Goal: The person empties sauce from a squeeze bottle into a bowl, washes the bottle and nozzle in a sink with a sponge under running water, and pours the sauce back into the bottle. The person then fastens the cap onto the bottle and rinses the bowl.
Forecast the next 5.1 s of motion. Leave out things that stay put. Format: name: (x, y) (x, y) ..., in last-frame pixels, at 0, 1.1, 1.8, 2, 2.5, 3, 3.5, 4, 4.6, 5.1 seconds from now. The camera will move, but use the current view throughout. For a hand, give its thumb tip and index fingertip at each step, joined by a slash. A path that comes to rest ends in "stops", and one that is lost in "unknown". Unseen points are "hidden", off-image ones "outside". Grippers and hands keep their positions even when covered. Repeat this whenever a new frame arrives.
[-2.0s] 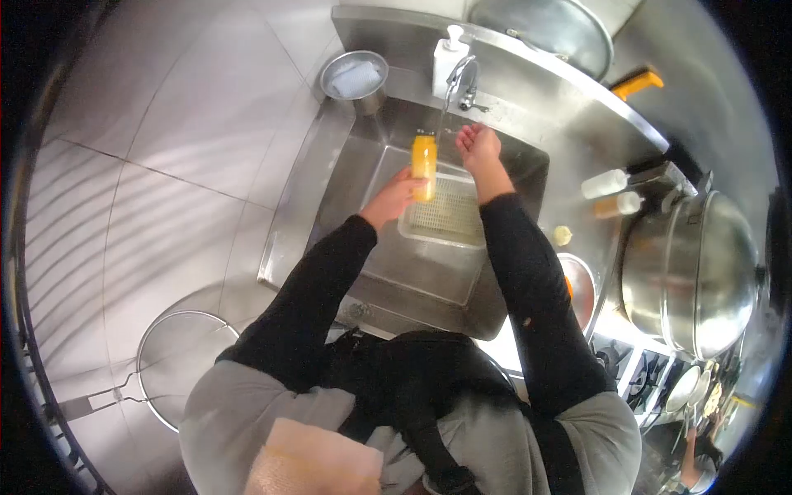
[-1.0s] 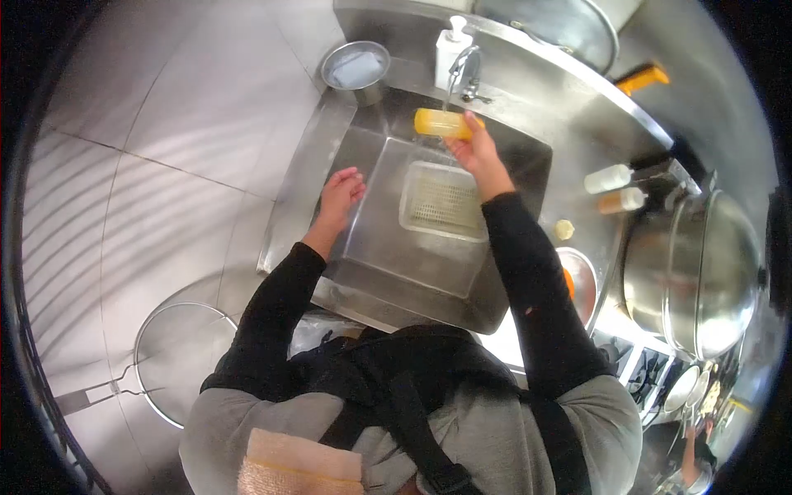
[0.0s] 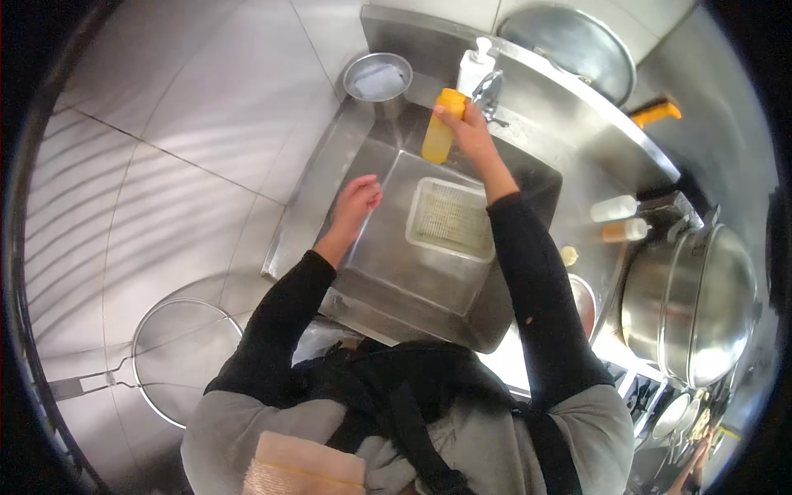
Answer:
yellow-orange squeeze bottle: (442, 126) (489, 139) (436, 128) (422, 128) (429, 130) (459, 158) (441, 205) (490, 213) (498, 224) (500, 228)
left hand: (375, 185)/(376, 177) (501, 138)/(497, 121) (452, 143)/(442, 118) (441, 140)/(422, 116) (445, 142)/(428, 113) (469, 123)/(466, 138) (448, 193)/(454, 201) (486, 220)/(497, 202) (497, 217)/(499, 188) (489, 217)/(501, 184)
right hand: (439, 107)/(447, 100) (467, 154)/(486, 140) (451, 114)/(452, 113) (466, 113)/(462, 118) (455, 112)/(448, 113) (451, 170)/(459, 159) (464, 229)/(462, 230) (475, 262)/(469, 258) (483, 261)/(512, 237) (519, 261)/(515, 233)

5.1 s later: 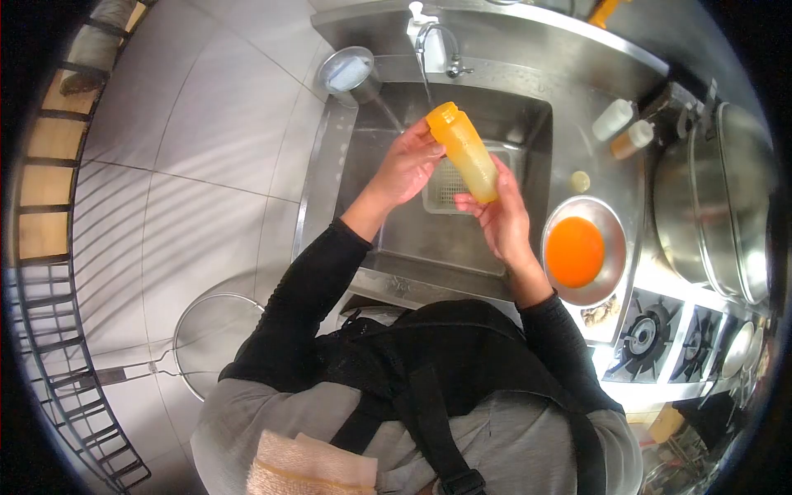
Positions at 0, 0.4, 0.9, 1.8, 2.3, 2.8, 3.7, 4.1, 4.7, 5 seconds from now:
yellow-orange squeeze bottle: (464, 152) (461, 156) (464, 151) (423, 132) (374, 167) (368, 163) (421, 196) (432, 193) (425, 120) (445, 104)
translucent nozzle cap: (579, 181) (579, 181) (579, 181) (579, 181) (411, 92) (432, 81) hidden hidden hidden hidden
left hand: (443, 143)/(450, 112) (433, 141)/(441, 110) (440, 143)/(450, 114) (441, 123)/(428, 111) (368, 145)/(374, 147) (360, 148)/(361, 144) (458, 138)/(475, 146) (454, 194)/(457, 172) (426, 100)/(441, 96) (458, 91)/(448, 84)
right hand: (493, 179)/(489, 156) (493, 181)/(493, 158) (470, 186)/(489, 165) (572, 161)/(575, 160) (403, 96)/(414, 97) (431, 76)/(434, 77) (455, 235)/(464, 224) (471, 233)/(485, 209) (472, 243)/(482, 223) (491, 269)/(500, 259)

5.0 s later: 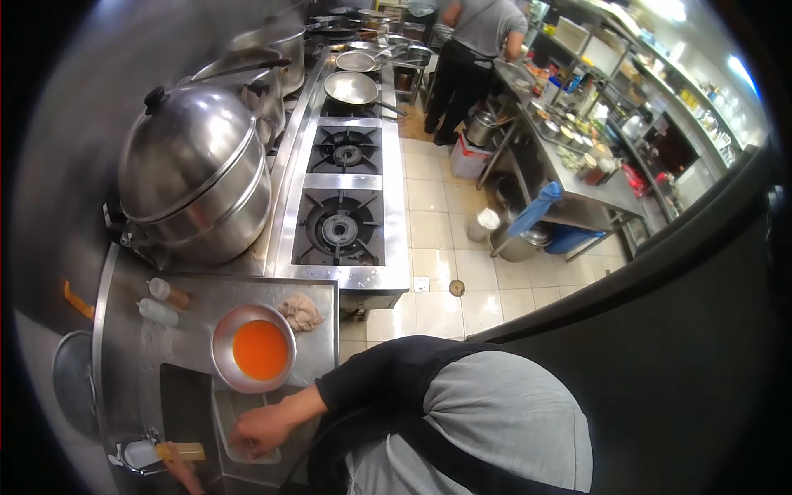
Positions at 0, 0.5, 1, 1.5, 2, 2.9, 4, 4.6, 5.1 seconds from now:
yellow-orange squeeze bottle: (181, 452) (181, 464) (210, 479) (247, 487) (248, 491) (233, 449) (210, 437) stops
stainless steel bowl: (254, 349) (254, 349) (254, 349) (254, 349) (252, 348) (207, 344) (152, 375) (151, 379) (149, 381)
left hand: (167, 442)/(165, 445) (180, 455)/(181, 463) (197, 477)/(205, 469) (237, 484)/(251, 472) (238, 488)/(253, 475) (242, 445)/(217, 445) (223, 433)/(200, 438) stops
right hand: (258, 458)/(250, 450) (253, 443)/(244, 441) (236, 366)/(237, 362) (287, 315)/(290, 315) (281, 333)/(289, 330) (230, 328)/(227, 326) (161, 355)/(158, 349) (157, 359)/(152, 353) (152, 362)/(148, 357)

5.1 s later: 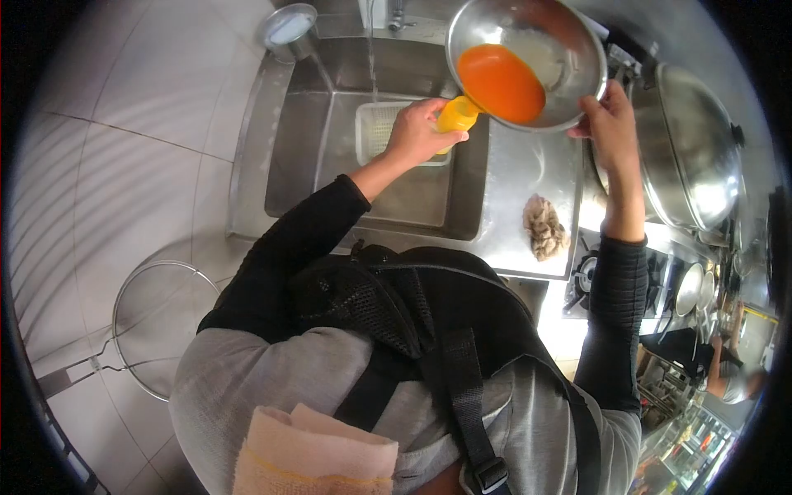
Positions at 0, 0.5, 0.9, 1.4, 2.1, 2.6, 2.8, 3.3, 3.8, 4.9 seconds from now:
yellow-orange squeeze bottle: (455, 120) (458, 121) (458, 120) (460, 120) (461, 118) (461, 116) (462, 115) (464, 113) (466, 110) (470, 107)
stainless steel bowl: (527, 61) (529, 58) (530, 56) (533, 56) (534, 52) (531, 49) (531, 49) (530, 46) stops
left hand: (464, 136)/(452, 107) (468, 136)/(455, 107) (468, 136)/(455, 108) (469, 137)/(456, 107) (471, 134)/(457, 106) (470, 132)/(457, 102) (472, 132)/(459, 101) (474, 130)/(460, 99) (475, 126)/(461, 94) (480, 122)/(464, 91)
right hand: (583, 96)/(584, 90) (586, 91)/(587, 88) (589, 90)/(589, 85) (594, 87)/(594, 81) (596, 83)/(597, 73) (597, 81)/(597, 72) stops

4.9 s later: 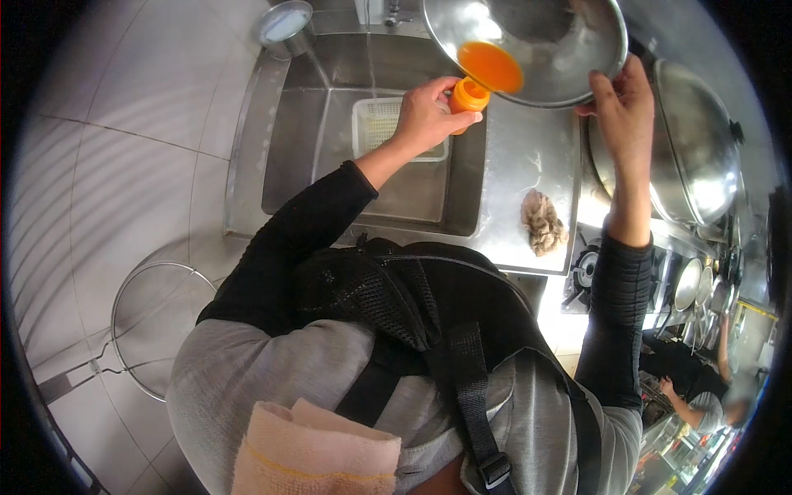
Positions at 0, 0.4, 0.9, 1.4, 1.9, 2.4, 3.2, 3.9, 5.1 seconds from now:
yellow-orange squeeze bottle: (468, 103) (469, 101) (470, 102) (470, 100) (468, 100) (467, 100) (421, 103) (343, 90) (516, 131)
stainless steel bowl: (526, 36) (525, 35) (525, 35) (524, 33) (523, 33) (525, 35) (517, 42) (417, 133) (428, 142)
left hand: (478, 118)/(462, 86) (480, 117)/(465, 86) (480, 117)/(464, 86) (481, 117)/(465, 86) (480, 117)/(462, 84) (477, 117)/(462, 85) (429, 116)/(410, 88) (348, 109)/(331, 82) (508, 142)/(513, 113)
right hand: (593, 71)/(597, 71) (593, 71)/(598, 73) (593, 72)/(597, 71) (592, 72)/(597, 70) (591, 72)/(595, 71) (588, 73)/(588, 63) (564, 81)/(567, 80) (429, 144)/(428, 149) (539, 221)/(538, 227)

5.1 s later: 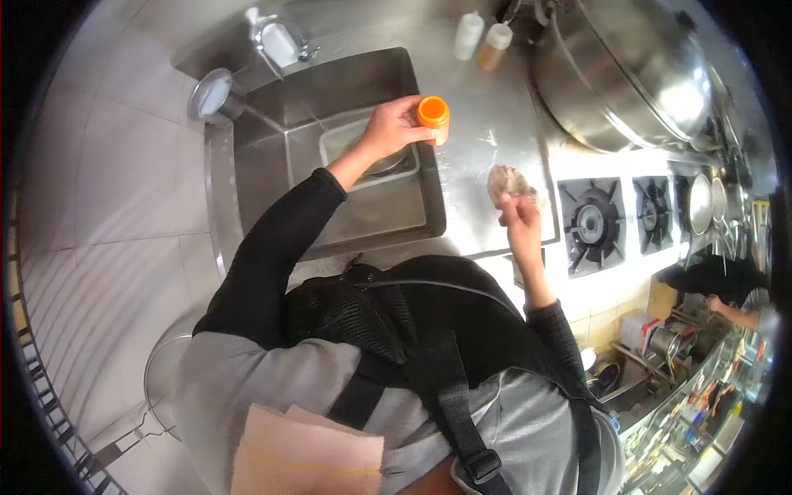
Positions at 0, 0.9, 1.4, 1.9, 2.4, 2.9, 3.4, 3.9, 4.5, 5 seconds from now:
yellow-orange squeeze bottle: (433, 120) (464, 133) (464, 133) (456, 130) (455, 131) (467, 124) (499, 136) (536, 153) (677, 310) (684, 363)
translucent nozzle cap: hidden (526, 181) (480, 85) (467, 119) (464, 116) hidden hidden hidden (673, 303) (684, 364)
left hand: (434, 133)/(431, 101) (406, 90)/(419, 87) (423, 90)/(414, 75) (469, 145)/(463, 117) (468, 146)/(459, 121) (475, 145)/(477, 133) (451, 141)/(449, 118) (515, 166)/(527, 151) (653, 308)/(662, 294) (667, 365)/(674, 357)
right hand: (500, 200)/(502, 206) (502, 175)/(513, 161) (491, 106)/(469, 73) (479, 127)/(461, 110) (461, 121)/(479, 110) (464, 140)/(475, 112) (459, 138)/(469, 131) (538, 182)/(561, 146) (660, 317)/(674, 303) (683, 361)/(680, 369)

